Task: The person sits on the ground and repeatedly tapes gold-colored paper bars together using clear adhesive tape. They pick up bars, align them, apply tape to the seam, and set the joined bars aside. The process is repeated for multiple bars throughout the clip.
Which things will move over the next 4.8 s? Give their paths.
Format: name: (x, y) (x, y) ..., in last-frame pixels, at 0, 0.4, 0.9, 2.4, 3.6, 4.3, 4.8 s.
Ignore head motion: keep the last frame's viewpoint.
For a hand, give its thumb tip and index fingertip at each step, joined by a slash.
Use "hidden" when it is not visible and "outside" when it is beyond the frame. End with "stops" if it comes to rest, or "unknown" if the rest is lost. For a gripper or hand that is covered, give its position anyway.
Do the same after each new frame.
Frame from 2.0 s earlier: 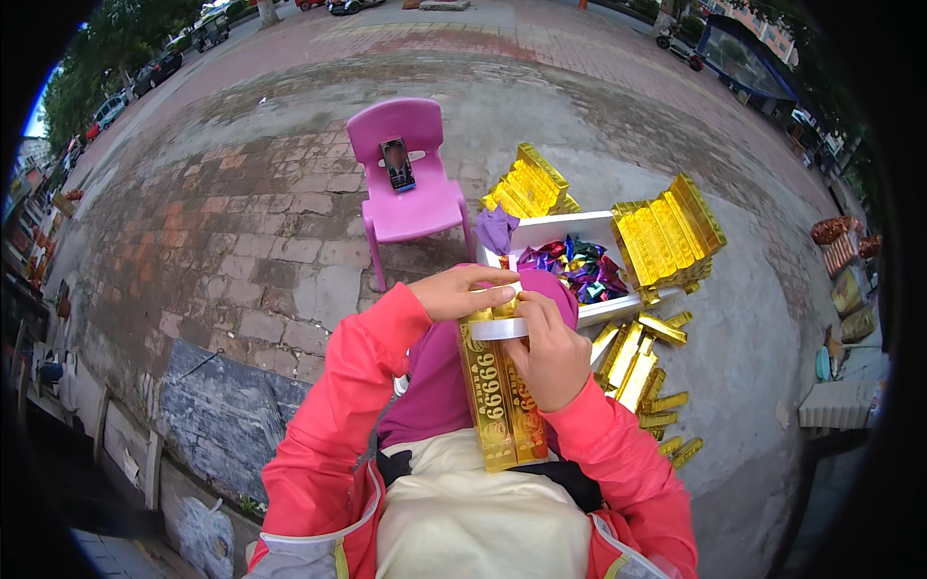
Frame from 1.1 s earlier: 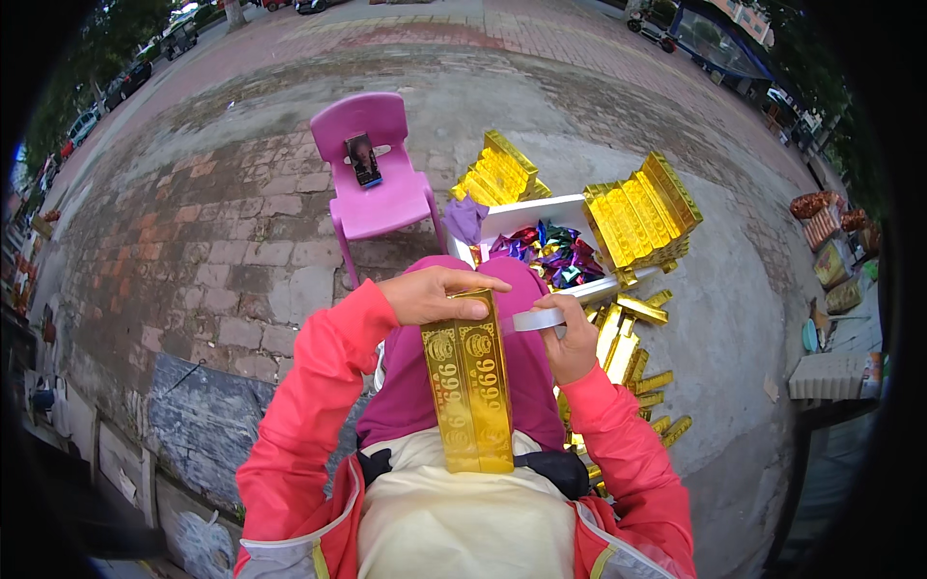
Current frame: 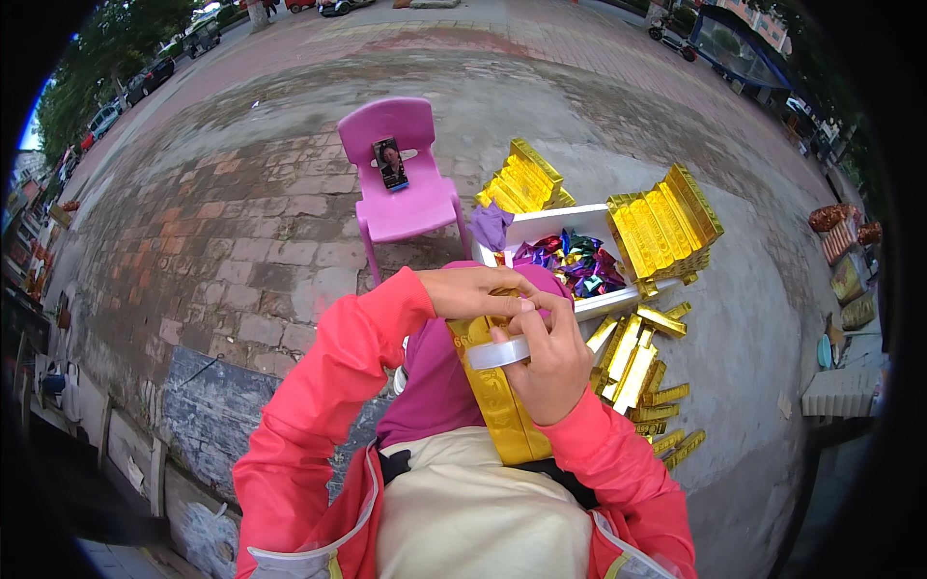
bundle of gold paper bars: (501, 382) (516, 389) (489, 385) (482, 386) (470, 380) (476, 380) (480, 389)
roll of clear tape: (498, 352) (518, 348) (500, 348) (543, 355) (517, 359) (557, 369) (571, 362)
left hand: (530, 309)/(530, 298) (544, 302)/(539, 294) (522, 311)/(533, 291) (513, 324)/(522, 292) (454, 371)/(502, 290) (469, 368)/(518, 297) (500, 384)/(514, 316)
right hand: (495, 331)/(517, 317) (510, 329)/(535, 311) (499, 339)/(513, 327) (541, 341)/(559, 336) (519, 354)/(522, 337) (562, 408)/(548, 357) (551, 361)/(554, 335)

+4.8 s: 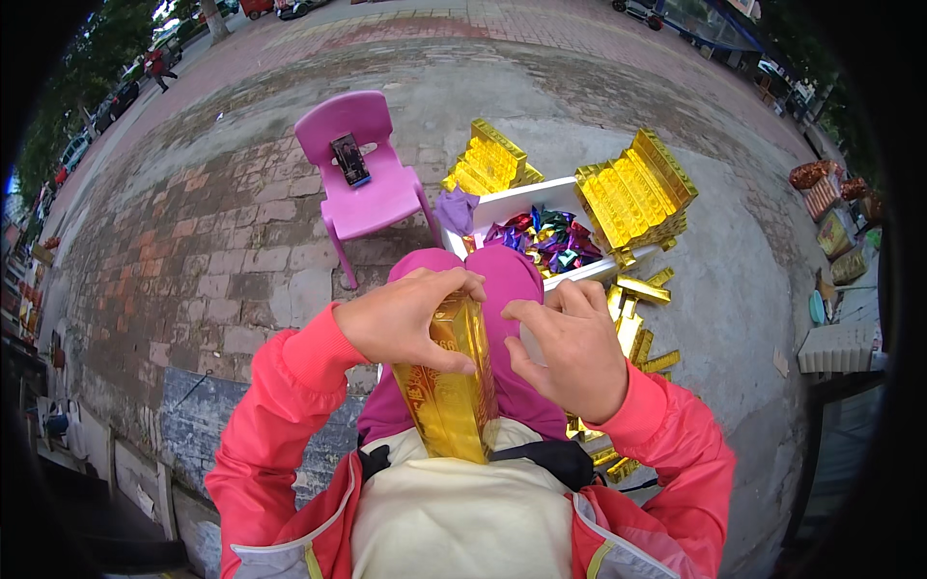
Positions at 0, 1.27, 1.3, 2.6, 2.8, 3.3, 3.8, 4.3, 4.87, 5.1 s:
bundle of gold paper bars: (445, 379) (360, 388) (385, 395) (429, 329) (440, 337) (445, 354) (441, 352) (451, 350) (428, 182) (447, 192)
roll of clear tape: (533, 345) (608, 370) (594, 364) (495, 313) (503, 333) (510, 354) (500, 357) (516, 349) (654, 274) (598, 259)
left hand: (463, 372)/(473, 301) (426, 484)/(449, 401) (424, 467)/(451, 371) (403, 283)/(371, 240) (430, 276)/(428, 247) (430, 294)/(425, 277) (414, 299)/(406, 287) (442, 333)/(423, 291) (390, 159)/(412, 164) (415, 178)/(430, 195)
right hand: (513, 344)/(511, 317) (569, 388)/(593, 376) (547, 366)/(563, 347) (498, 284)/(491, 287) (512, 306)/(506, 309) (516, 329)/(510, 332) (501, 335)/(497, 336) (520, 321)/(512, 322) (677, 247)/(665, 249) (617, 231)/(608, 239)

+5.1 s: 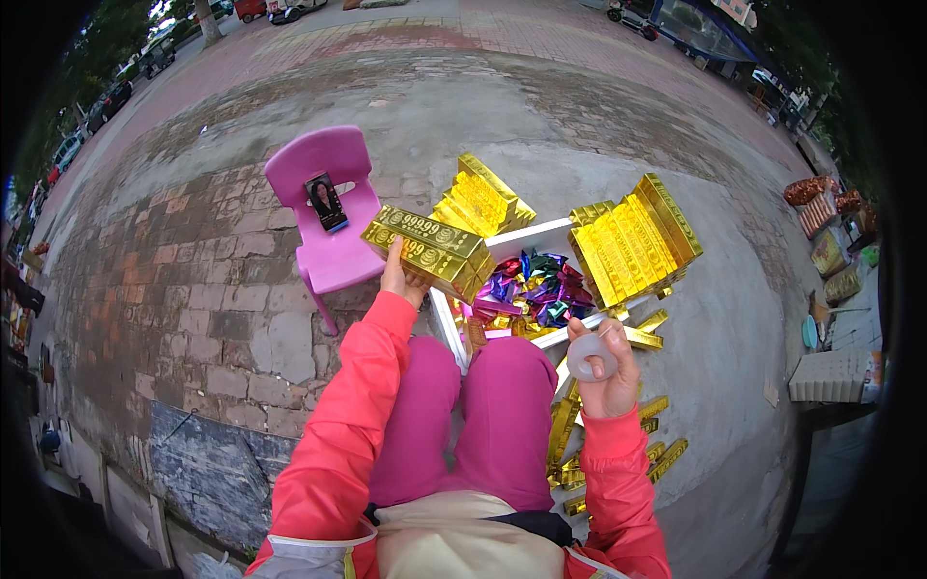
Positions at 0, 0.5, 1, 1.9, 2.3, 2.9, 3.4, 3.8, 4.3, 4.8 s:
bundle of gold paper bars: (429, 250) (392, 267) (485, 282) (495, 319) stops
roll of clear tape: (591, 358) (541, 349) (583, 363) (562, 347) (545, 356) (511, 374) (506, 400) (510, 397) (506, 392) (499, 388)
gold paper bar: hidden hidden hidden hidden hidden hidden hidden (617, 393) (617, 393) (617, 369)
left hand: (394, 234)/(411, 247) (370, 264)/(383, 271) (473, 261)/(473, 274) (541, 345)/(540, 316) (511, 337)/(512, 337) (496, 351)/(490, 348) (485, 389)/(483, 386) (477, 387)/(476, 368) (419, 354)/(426, 345) outside
right hand: (615, 327)/(604, 333) (557, 326)/(550, 329) (603, 347)/(596, 346) (569, 329)/(563, 333) (539, 349)/(539, 348) (505, 386)/(526, 340) (502, 419)/(520, 355) (499, 422)/(526, 364) (484, 418)/(505, 378) (598, 391)/(600, 388)

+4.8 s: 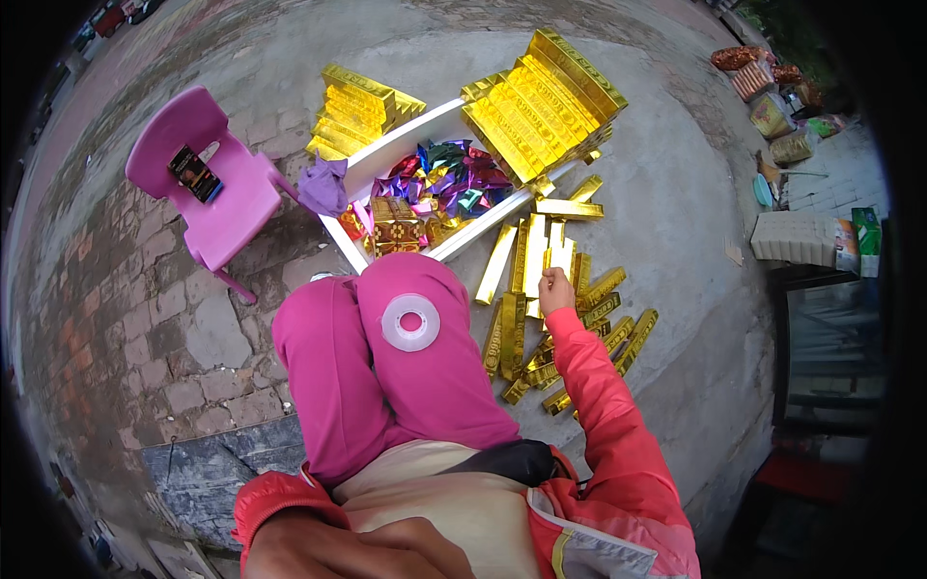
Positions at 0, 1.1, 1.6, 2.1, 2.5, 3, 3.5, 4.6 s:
gold paper bar: (556, 249) (470, 269) (470, 378) (573, 354) (550, 338) (553, 339) (553, 313) (528, 292)
gold paper bar: (568, 347) (568, 347) (568, 347) (568, 347) (558, 353) (580, 332) (600, 320) (522, 295)
gold paper bar: hidden hidden (571, 338) (571, 338) (564, 333) (570, 331) (574, 317) hidden
right hand: (542, 278)/(544, 273) (579, 291)/(546, 274) (527, 359)/(540, 366) (544, 335)/(560, 358) (557, 357)/(565, 361) (550, 336)/(572, 352) (559, 365)/(556, 341) (558, 291)/(569, 286)

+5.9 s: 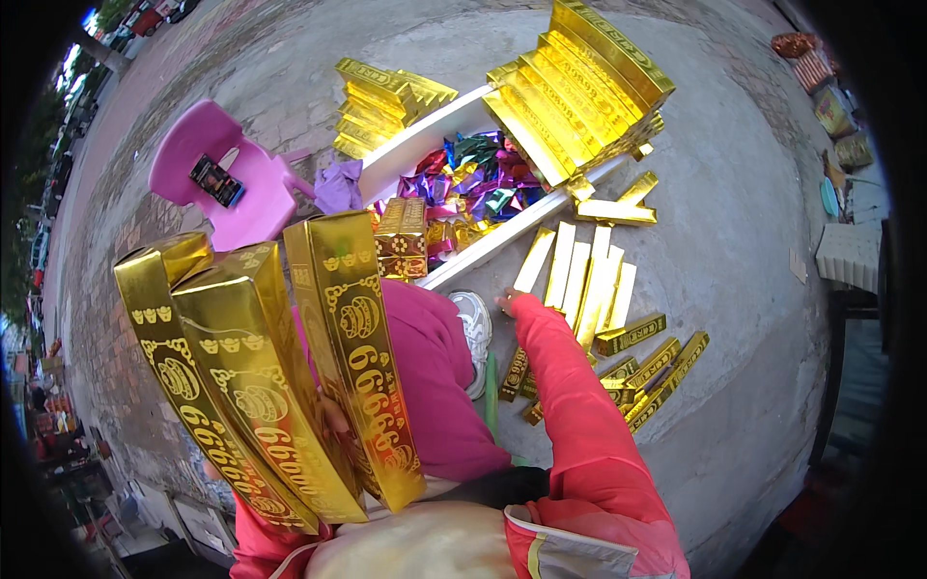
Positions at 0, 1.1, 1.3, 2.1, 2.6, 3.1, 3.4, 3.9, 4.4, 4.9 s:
roll of clear tape: (366, 362) (366, 362) hidden hidden hidden (399, 334) (385, 332) (376, 343) (312, 423) (312, 423)
gold paper bar: (196, 384) hidden hidden outside outside stops
gold paper bar: (355, 362) (273, 424) (289, 423) (346, 392) (357, 400) (341, 391) (315, 388) (288, 395) (249, 417) (249, 431)
gold paper bar: (268, 384) hidden hidden hidden hidden hidden (221, 530) stops
gold paper bar: (530, 265) (358, 551) (356, 481) (341, 545) (300, 578) stops
left hand: (222, 464)/(275, 379) (262, 469)/(315, 386) (290, 479)/(339, 392) (357, 443)/(374, 386) (366, 449)/(377, 388) (353, 440)/(351, 374) (328, 438)/(337, 369) (298, 439)/(315, 377) (264, 464)/(273, 390) (278, 499)/(263, 398)
right hand: (491, 299)/(505, 288) (448, 367)/(446, 247) (411, 306)/(407, 259) (449, 319)/(434, 292) (445, 298)/(418, 261) (458, 293)/(447, 253) (449, 293)/(427, 256) (443, 302)/(417, 267) (418, 330)/(395, 297) (292, 473)/(319, 430)

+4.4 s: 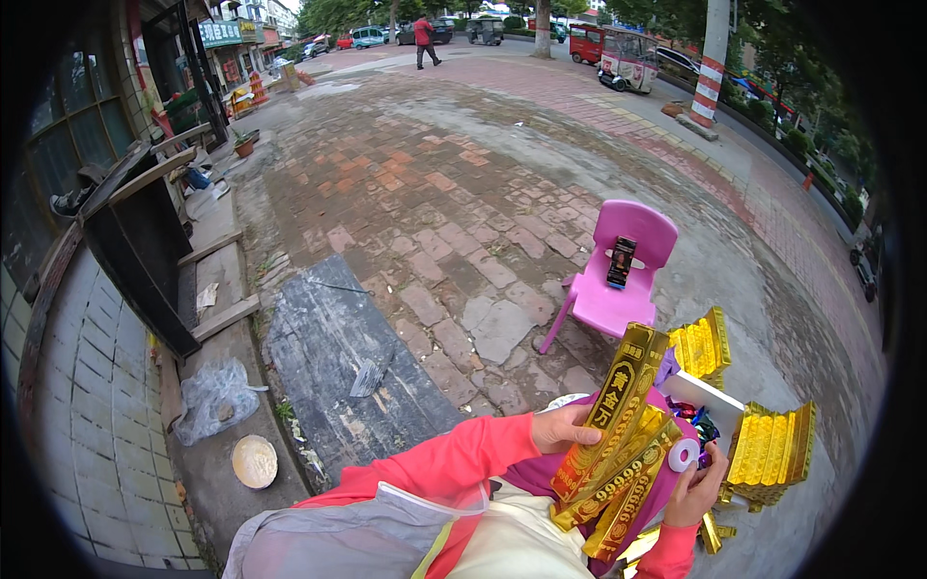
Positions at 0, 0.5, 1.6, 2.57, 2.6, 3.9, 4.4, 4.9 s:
gold paper bar: (614, 407) (644, 419) (574, 361) (570, 322) (578, 317) (565, 363) (578, 378) (578, 446)
left hand: (599, 435)/(631, 415) (626, 462)/(653, 416) (547, 283)/(558, 261) (568, 256)/(562, 226) (581, 267)/(571, 236) (546, 265)/(563, 255) (574, 287)/(585, 272) (606, 401)/(609, 392)
right hand: (693, 470)/(707, 450) (677, 461)/(671, 459) (614, 418)/(617, 390) (554, 413)/(581, 380) (556, 410)/(583, 382) (552, 455)/(566, 430) (553, 460)/(581, 440) (604, 454)/(611, 446)

